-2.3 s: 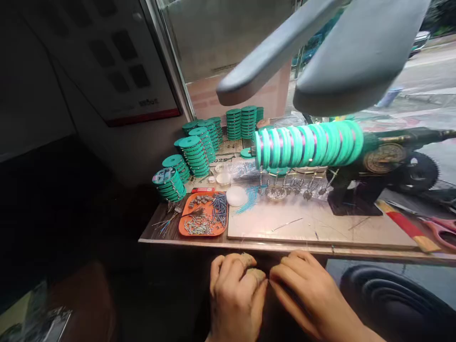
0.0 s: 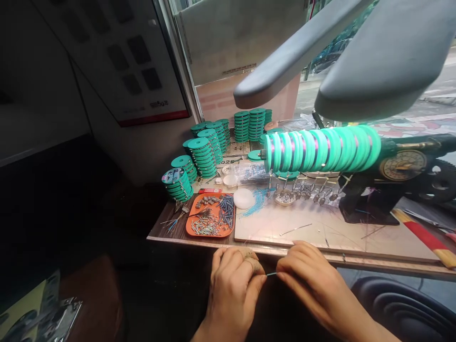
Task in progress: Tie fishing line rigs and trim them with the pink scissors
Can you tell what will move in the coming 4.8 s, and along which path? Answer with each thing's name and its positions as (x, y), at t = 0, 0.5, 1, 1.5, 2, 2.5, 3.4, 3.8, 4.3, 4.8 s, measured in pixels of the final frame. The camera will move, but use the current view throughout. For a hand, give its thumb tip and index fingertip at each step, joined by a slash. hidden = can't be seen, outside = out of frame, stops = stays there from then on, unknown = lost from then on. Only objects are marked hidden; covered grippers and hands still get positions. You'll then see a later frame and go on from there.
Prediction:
fishing line rig with thin blue sleeve: (271, 274) (272, 275) (270, 272) (273, 265) (275, 271) (273, 265) hidden hidden hidden (238, 240)
red lighter: (211, 190) (211, 190) (211, 190) (211, 190) (211, 190) (211, 190) (211, 190) (206, 190) (199, 190) hidden
left hand: (259, 274)/(267, 280) (262, 275)/(270, 279) (260, 267)/(268, 274) (275, 266)/(272, 268) (270, 263)/(267, 268) (275, 265)/(271, 263) (264, 248)/(260, 260) (261, 254)/(244, 246) (238, 247)/(229, 246) (236, 243)/(225, 239)
right hand: (282, 270)/(281, 280) (280, 271)/(281, 284) (282, 269)/(282, 280) (278, 266)/(276, 277) (286, 276)/(285, 283) (273, 268)/(276, 279) (231, 231)/(233, 236) (201, 195)/(202, 189) (199, 196)/(200, 200) unknown

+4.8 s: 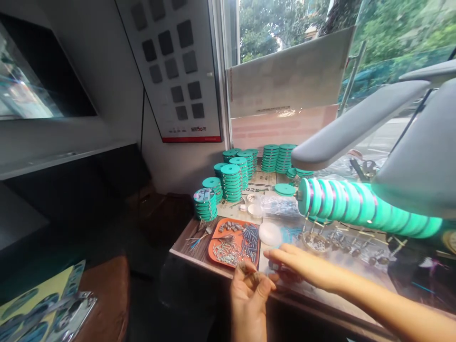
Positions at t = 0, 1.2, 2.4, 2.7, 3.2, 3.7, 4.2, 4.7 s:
fishing line rig with thin blue sleeve: (271, 276) (250, 265) hidden hidden (249, 279) (248, 277) (265, 284) (282, 291)
red lighter: hidden (264, 265) (251, 259) (257, 267) (257, 275) (256, 274) (235, 211) (236, 214)
left hand: (270, 277)/(255, 270) (258, 277)/(248, 271) (244, 275)/(234, 269) (258, 280)/(244, 272) (259, 283)/(245, 274) (258, 284)/(245, 276) (256, 277)/(241, 274) (280, 282)/(266, 274)

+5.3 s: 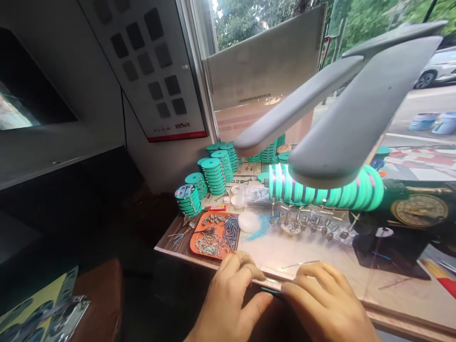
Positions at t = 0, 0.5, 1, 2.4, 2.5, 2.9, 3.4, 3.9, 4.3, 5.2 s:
fishing line rig with thin blue sleeve: (272, 291) (276, 300) (272, 299) (269, 306) (266, 301) (267, 301) (269, 295) (269, 296) (270, 297) (301, 284)
left hand: (267, 296)/(269, 287) (269, 303)/(273, 306) (268, 308)/(273, 301) (262, 308)/(261, 306) (251, 291)/(249, 290) (225, 251)/(230, 255) (232, 260)/(232, 266) (259, 286)/(247, 280) (262, 289)/(249, 279) (266, 326)/(276, 329)
right hand: (298, 292)/(282, 294) (288, 296)/(280, 306) (288, 297)/(280, 303) (284, 299)/(278, 308) (283, 300)/(277, 308) (282, 303)/(279, 309) (285, 304)/(285, 311) (282, 304)/(283, 311) (281, 305)/(281, 311) (309, 290)/(310, 297)

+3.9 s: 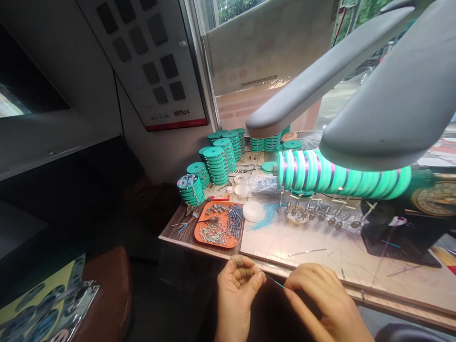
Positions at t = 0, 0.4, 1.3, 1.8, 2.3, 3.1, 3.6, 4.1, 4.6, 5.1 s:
fishing line rig with thin blue sleeve: (276, 282) (278, 283) (310, 271) (310, 279) (306, 282) (283, 276) (283, 285) (283, 286) (282, 284) (282, 291)
left hand: (266, 273)/(253, 267) (269, 276)/(255, 267) (269, 308)/(280, 310) (270, 300)/(268, 290) (271, 307)/(270, 303) (270, 281)/(274, 271) (273, 284)/(278, 290) (269, 285)/(276, 288) (278, 293)/(278, 282) (278, 296)/(282, 298)
right hand: (290, 291)/(291, 297) (289, 290)/(288, 296) (319, 278)/(320, 284) (321, 286)/(322, 291) (320, 288)/(320, 294) (295, 283)/(294, 287) (294, 287)/(293, 293) (294, 286)/(293, 293) (299, 287)/(291, 288) (300, 297)/(293, 296)

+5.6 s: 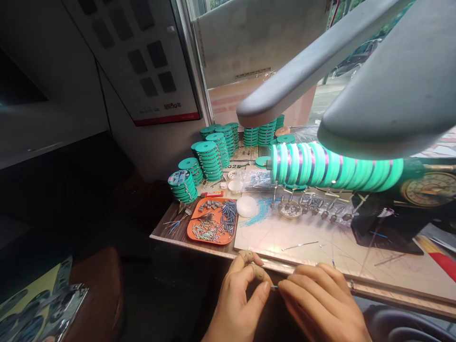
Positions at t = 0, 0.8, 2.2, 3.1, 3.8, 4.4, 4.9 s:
fishing line rig with thin blue sleeve: (274, 287) (268, 255) (267, 254) hidden hidden (316, 267) (302, 259)
left hand: (269, 281)/(275, 294) (249, 279)/(257, 266) (243, 288)/(254, 255) (240, 278)/(251, 250) (239, 276)/(251, 246) unknown
right hand: (291, 291)/(283, 291) (281, 254)/(280, 264) (279, 252)/(278, 262) (327, 259)/(326, 271) (324, 255)/(324, 269) (321, 253)/(321, 268) (310, 263)/(302, 261)

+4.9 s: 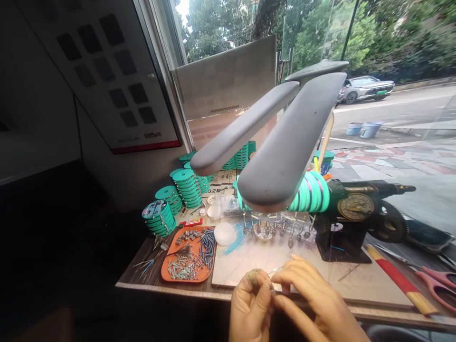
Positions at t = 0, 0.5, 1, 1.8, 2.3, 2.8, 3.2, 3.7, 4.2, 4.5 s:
fishing line rig with thin blue sleeve: (275, 292) (279, 298) (280, 305) (279, 308) (276, 311) (272, 311) (274, 317) (271, 313) (274, 316) (274, 318)
left hand: (273, 286)/(270, 287) (279, 300)/(275, 300) (280, 310)/(269, 278) (281, 310)/(284, 321) (278, 317)/(282, 330) (275, 317)/(283, 334) (278, 322)/(288, 341) (280, 321)/(290, 335) stops
right hand: (283, 295)/(275, 294) (291, 295)/(289, 312) (286, 302)/(287, 319) (286, 305)/(284, 316) (278, 314)/(274, 313) (270, 308)/(275, 322) (273, 310)/(276, 320) (272, 305)/(274, 316) (272, 310)/(276, 320) (274, 311)/(277, 320)

